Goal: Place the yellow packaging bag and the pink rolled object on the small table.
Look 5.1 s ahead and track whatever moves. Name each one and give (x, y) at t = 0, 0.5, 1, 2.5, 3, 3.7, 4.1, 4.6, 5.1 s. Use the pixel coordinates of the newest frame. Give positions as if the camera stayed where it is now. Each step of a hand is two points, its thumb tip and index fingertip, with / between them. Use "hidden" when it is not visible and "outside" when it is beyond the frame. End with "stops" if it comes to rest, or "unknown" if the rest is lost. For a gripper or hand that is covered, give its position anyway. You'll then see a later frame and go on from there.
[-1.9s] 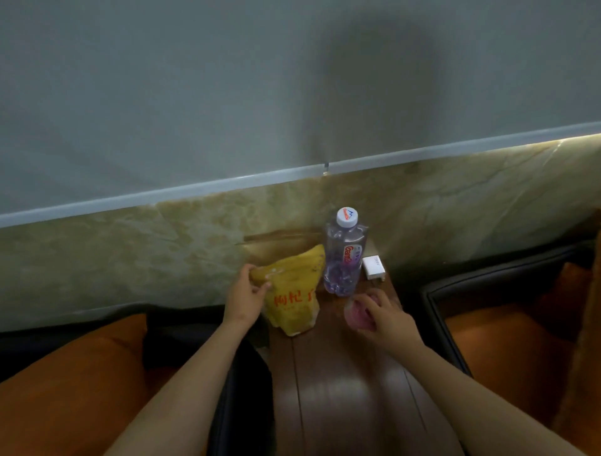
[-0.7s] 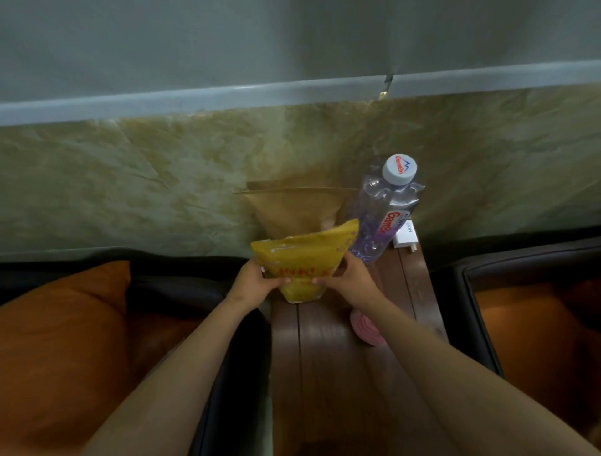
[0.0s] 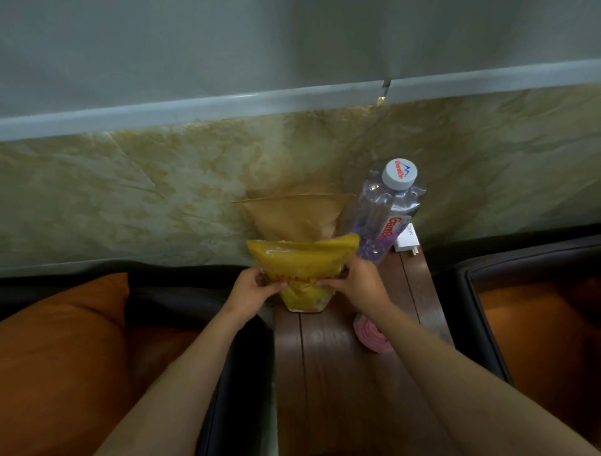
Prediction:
yellow packaging bag: (303, 272) (300, 262) stops
pink rolled band: (373, 333) (373, 333) (373, 333) (398, 316) (408, 268) (401, 264) stops
left hand: (282, 288)/(283, 275) (285, 282)/(278, 270) (289, 295)/(269, 273) (402, 342)/(383, 309) (403, 283)/(400, 277) (396, 283)/(371, 265) (402, 303)/(379, 263) (390, 404)/(365, 332) outside
right hand: (314, 284)/(329, 267) (319, 271)/(333, 253) (325, 285)/(338, 263) (404, 334)/(413, 303) (409, 288)/(422, 255) (406, 293)/(417, 251) (431, 299)/(442, 253) (416, 401)/(437, 335) outside

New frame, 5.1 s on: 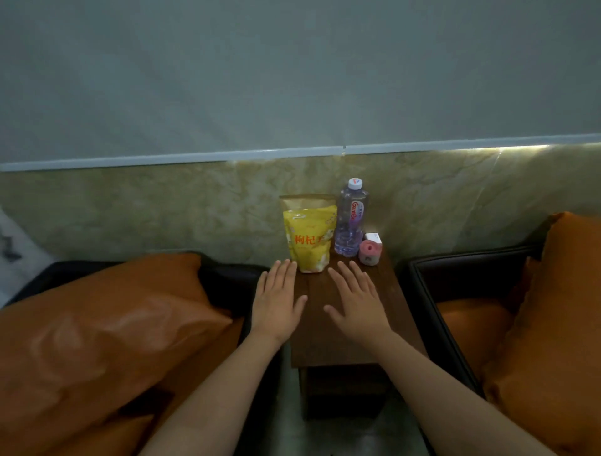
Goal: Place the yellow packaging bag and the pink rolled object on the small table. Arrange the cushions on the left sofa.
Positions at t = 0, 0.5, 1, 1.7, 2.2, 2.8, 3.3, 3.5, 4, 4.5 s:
left hand: (304, 291)/(292, 259) (210, 426)/(197, 379) outside outside outside outside outside outside outside outside
right hand: (325, 302)/(331, 266) (243, 438)/(253, 380) outside outside outside outside outside outside outside outside

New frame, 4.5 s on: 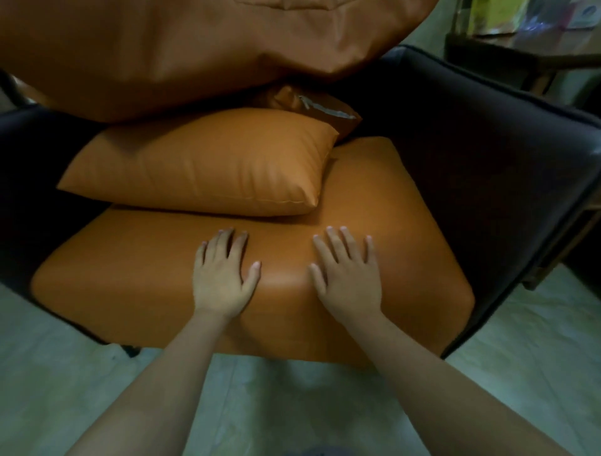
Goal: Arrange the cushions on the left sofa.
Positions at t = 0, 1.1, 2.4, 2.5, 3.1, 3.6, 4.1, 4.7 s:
left hand: (258, 261)/(245, 240) (510, 129)/(464, 102) unknown
right hand: (314, 264)/(320, 241) outside/(572, 77) unknown

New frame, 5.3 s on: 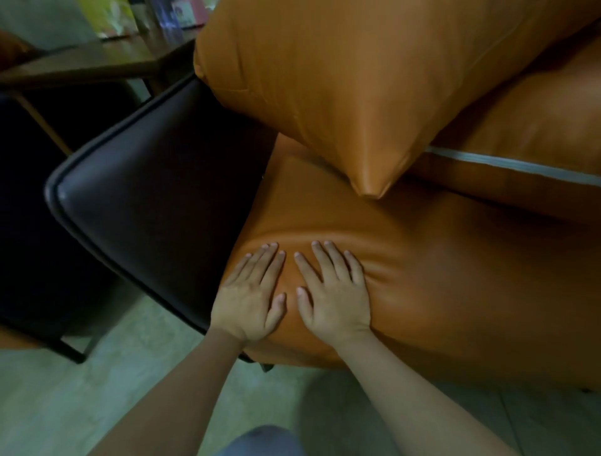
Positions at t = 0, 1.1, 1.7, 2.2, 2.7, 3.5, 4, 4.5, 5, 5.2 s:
left hand: (283, 290)/(277, 257) (446, 287)/(430, 253) (459, 305)/(433, 236) unknown
right hand: (301, 287)/(303, 257) (503, 275)/(502, 244) (502, 283)/(492, 233) unknown

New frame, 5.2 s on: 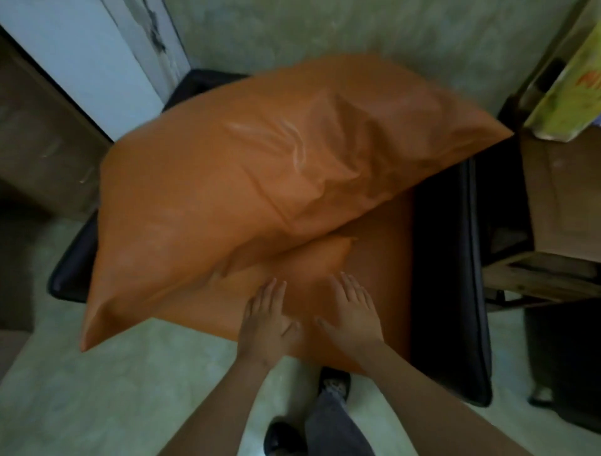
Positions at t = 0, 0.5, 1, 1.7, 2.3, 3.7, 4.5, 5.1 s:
large orange cushion: (272, 174) (272, 174) (272, 174) (272, 174) (272, 174) (257, 135) (236, 133) (199, 115)
small orange cushion: (282, 273) (285, 278) (284, 276) (277, 305) (183, 314) (128, 272) (131, 278) (121, 283)
left hand: (299, 320)/(283, 279) (296, 313)/(260, 300) (300, 305)/(259, 297) (281, 332)/(251, 337) (169, 337)/(166, 336) (54, 259)/(48, 265) (138, 219)/(102, 214) (133, 219)/(103, 218)
right hand: (317, 312)/(331, 272) (303, 320)/(331, 285) (304, 320)/(322, 285) (268, 373)/(292, 337) (102, 339)/(105, 267) (231, 204)/(202, 182) (192, 210)/(180, 188) (112, 224)/(133, 193)

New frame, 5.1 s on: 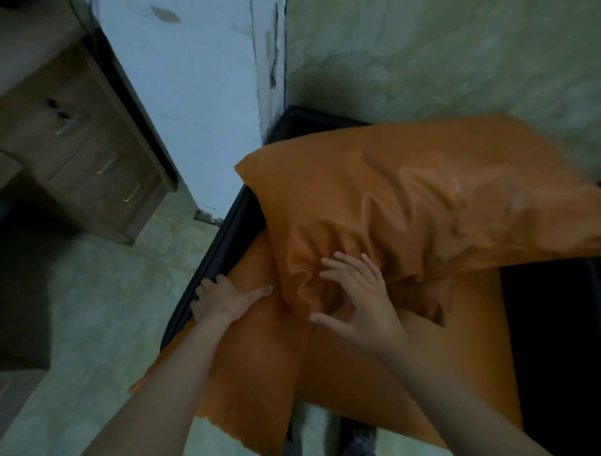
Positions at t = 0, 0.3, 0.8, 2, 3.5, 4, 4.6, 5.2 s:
large orange cushion: (423, 202) (408, 198) (398, 203) (436, 221) (475, 231) (435, 178) (416, 175) (420, 179)
small orange cushion: (249, 357) (249, 353) (249, 349) (255, 321) (271, 299) stops
small dark orange zippered cushion: (423, 299) (423, 299) (423, 299) (423, 299) (423, 299) (423, 299) (416, 287) (411, 292)
left hand: (277, 287)/(220, 275) (273, 287)/(220, 276) (264, 281)/(220, 282) (278, 292)/(229, 284) (510, 312)/(530, 247) (388, 214)/(410, 153) (384, 215)/(404, 157) (388, 222)/(406, 166)
right hand: (308, 313)/(317, 273) (260, 254)/(277, 212) (284, 225)/(287, 214) (362, 242)/(362, 234) (525, 333)/(544, 303) (424, 299)/(457, 274) (381, 274)/(391, 256) (376, 295)/(384, 271)

